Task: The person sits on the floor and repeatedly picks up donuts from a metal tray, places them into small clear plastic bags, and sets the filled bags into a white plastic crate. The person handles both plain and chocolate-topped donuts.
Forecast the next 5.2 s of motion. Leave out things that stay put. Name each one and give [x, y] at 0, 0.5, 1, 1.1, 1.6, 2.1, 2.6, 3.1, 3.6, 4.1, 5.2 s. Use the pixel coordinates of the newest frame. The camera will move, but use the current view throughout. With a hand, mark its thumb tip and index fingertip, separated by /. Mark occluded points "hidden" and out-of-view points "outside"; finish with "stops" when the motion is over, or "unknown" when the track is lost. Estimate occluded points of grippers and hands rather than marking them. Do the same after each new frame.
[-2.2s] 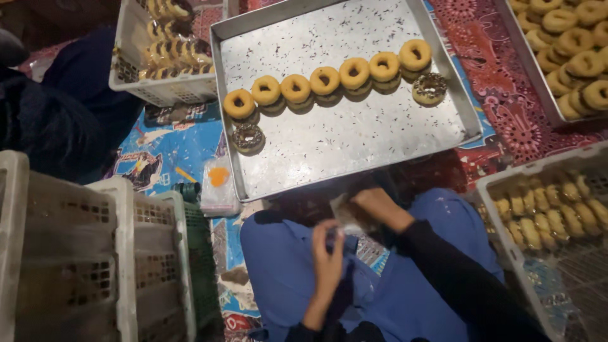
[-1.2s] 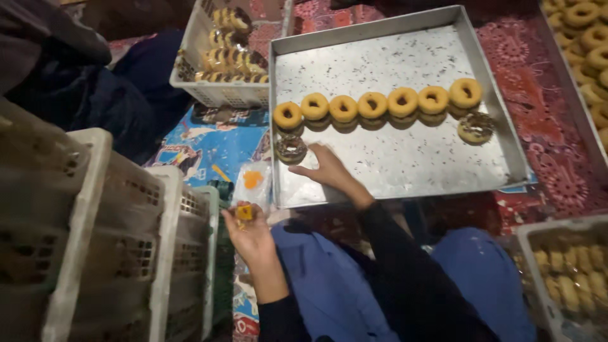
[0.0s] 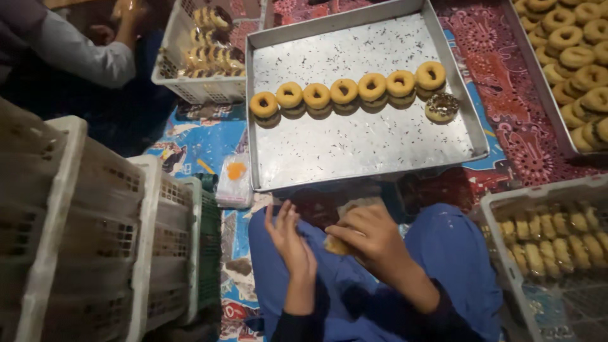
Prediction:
chocolate sprinkle donut: [339, 243] [355, 284] [328, 278] [330, 284] [274, 246] [319, 284] [294, 250] hidden hidden hidden hidden
chocolate sprinkle donut: [442, 107] [442, 107] [442, 107] [442, 107] [442, 107] [442, 107] [442, 107] [442, 107] [442, 107] [445, 92] [353, 262]
small clear plastic bag: [342, 240] [356, 279] [326, 276] [328, 281] [272, 246] [317, 278] [295, 250] hidden hidden hidden hidden
small clear plastic bag: hidden hidden hidden hidden hidden hidden hidden hidden [417, 195] [309, 169] [351, 257]
left hand: [297, 214]/[294, 201] [340, 248]/[348, 245] [322, 255]/[326, 253] [322, 258]/[325, 256] [263, 243]/[261, 224] [299, 247]/[302, 243] [278, 248]/[277, 252] [327, 213]/[320, 213] [414, 225]/[403, 200] [285, 157]/[293, 153] [339, 230]/[352, 220]
right hand: [336, 245]/[330, 233] [341, 250]/[338, 236] [330, 257]/[327, 240] [325, 264]/[322, 247] [401, 218]/[403, 188] [318, 254]/[313, 232] [317, 247]/[318, 255] [347, 189]/[347, 183] [391, 220]/[398, 189] [430, 101]/[465, 75] [345, 226]/[345, 207]

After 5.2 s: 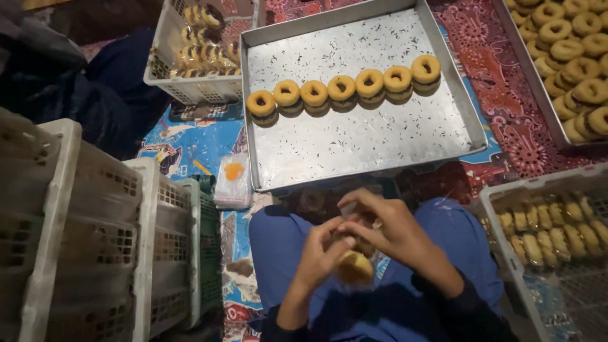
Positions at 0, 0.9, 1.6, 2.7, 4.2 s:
chocolate sprinkle donut: [354, 266] [318, 226] [292, 231] hidden hidden
chocolate sprinkle donut: [261, 103] [261, 103] [261, 103] [261, 103] [292, 212]
small clear plastic bag: [352, 260] [319, 225] [293, 233] hidden hidden
small clear plastic bag: hidden hidden hidden [387, 203] [290, 208]
left hand: [340, 233]/[352, 223] [309, 244]/[286, 217] [278, 240]/[275, 241] [392, 231]/[400, 219] [278, 204]/[274, 181]
right hand: [347, 230]/[346, 210] [338, 253]/[351, 198] [314, 233]/[312, 239] [385, 229]/[381, 203] [306, 236]/[322, 182]

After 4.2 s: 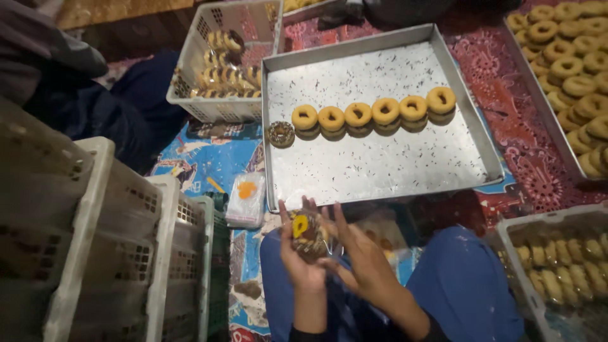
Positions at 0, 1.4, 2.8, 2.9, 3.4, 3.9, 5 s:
chocolate sprinkle donut: [308, 236] [358, 302] [373, 314] [371, 313] [308, 247] [342, 302] [297, 268]
small clear plastic bag: [307, 232] [357, 296] [371, 311] [369, 311] [306, 248] [342, 298] [297, 266]
left hand: [294, 227]/[290, 203] [358, 278]/[359, 279] [362, 291]/[365, 290] [364, 291]/[366, 292] [300, 268]/[288, 247] [325, 263]/[330, 266] [268, 252]/[269, 255]
right hand: [324, 262]/[343, 207] [355, 275]/[359, 263] [370, 290]/[366, 281] [367, 291]/[368, 283] [393, 260]/[390, 214] [346, 279]/[341, 255] [309, 249]/[309, 249]

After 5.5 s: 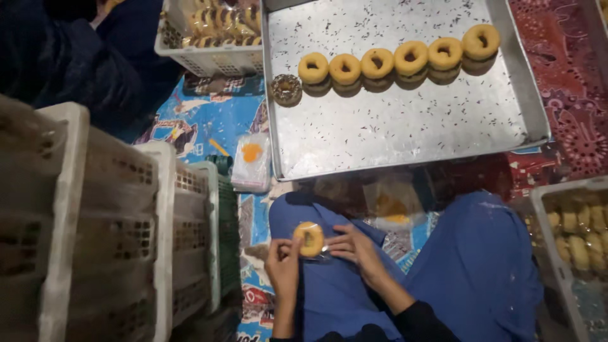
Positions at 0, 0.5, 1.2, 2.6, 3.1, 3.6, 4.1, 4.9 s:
left hand: [297, 239]/[293, 244] [332, 184]/[326, 178] [360, 276]/[352, 230] [398, 269]/[397, 255] [365, 256]/[364, 244] [394, 257]/[393, 244] [393, 277]/[390, 263] [330, 204]/[343, 197]
right hand: [345, 231]/[337, 227] [334, 190]/[335, 192] [320, 278]/[315, 252] [517, 275]/[507, 255] [402, 180]/[408, 172] [403, 207]/[410, 188] [414, 188]/[424, 176] [408, 255]/[388, 245]

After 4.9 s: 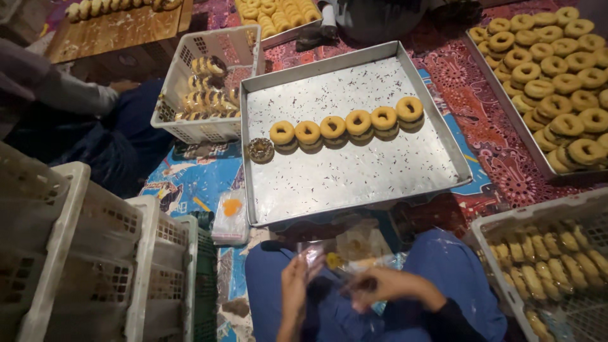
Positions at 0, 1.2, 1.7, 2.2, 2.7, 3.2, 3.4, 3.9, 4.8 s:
chocolate sprinkle donut: [282, 132] [283, 137] [307, 204] [301, 248] [350, 323] [291, 281] [315, 275] [309, 302] hidden
small clear plastic bag: [323, 260] [225, 226] [246, 209] [298, 249] [345, 322] [288, 282] [313, 275] [306, 297] hidden
left hand: [299, 256]/[313, 249] [206, 222]/[214, 218] [224, 209]/[234, 199] [271, 235]/[264, 214] [335, 291]/[343, 283] [278, 277]/[275, 254] [296, 299]/[266, 264] [283, 267]/[286, 268] [335, 251]/[326, 255]
right hand: [373, 301]/[354, 292] [265, 146]/[275, 128] [296, 207]/[317, 157] [309, 272]/[301, 263] [333, 296]/[322, 279] [384, 253]/[380, 220] [311, 298]/[316, 261] [318, 262]/[311, 268] [351, 239]/[348, 227]

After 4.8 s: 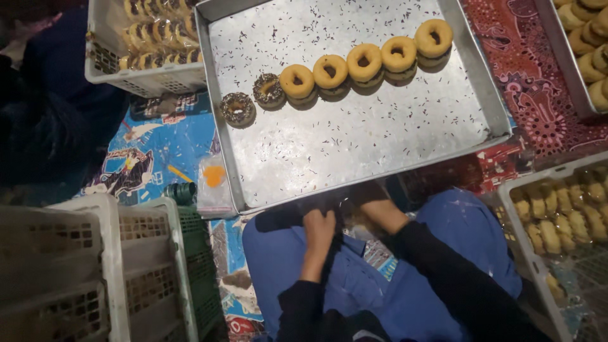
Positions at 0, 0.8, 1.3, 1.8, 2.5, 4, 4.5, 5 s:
chocolate sprinkle donut: [237, 109] [234, 111] [305, 230] [322, 254] [319, 281] hidden hidden hidden
small clear plastic bag: hidden [197, 244] [229, 214] [321, 273] [320, 298] hidden hidden hidden
small clear plastic bag: hidden hidden hidden hidden hidden hidden [401, 204] [226, 224]
left hand: [331, 207]/[322, 212] [164, 250]/[173, 237] [201, 225]/[210, 201] [273, 247]/[268, 222] [302, 275]/[305, 251] [300, 206]/[295, 202] [416, 245]/[424, 227] [186, 225]/[191, 214]
right hand: [349, 195]/[344, 182] [230, 132]/[228, 88] [297, 255]/[333, 173] [330, 286]/[324, 278] [390, 213]/[401, 202] [342, 182]/[337, 162] [392, 229]/[389, 197] [278, 96]/[281, 65]

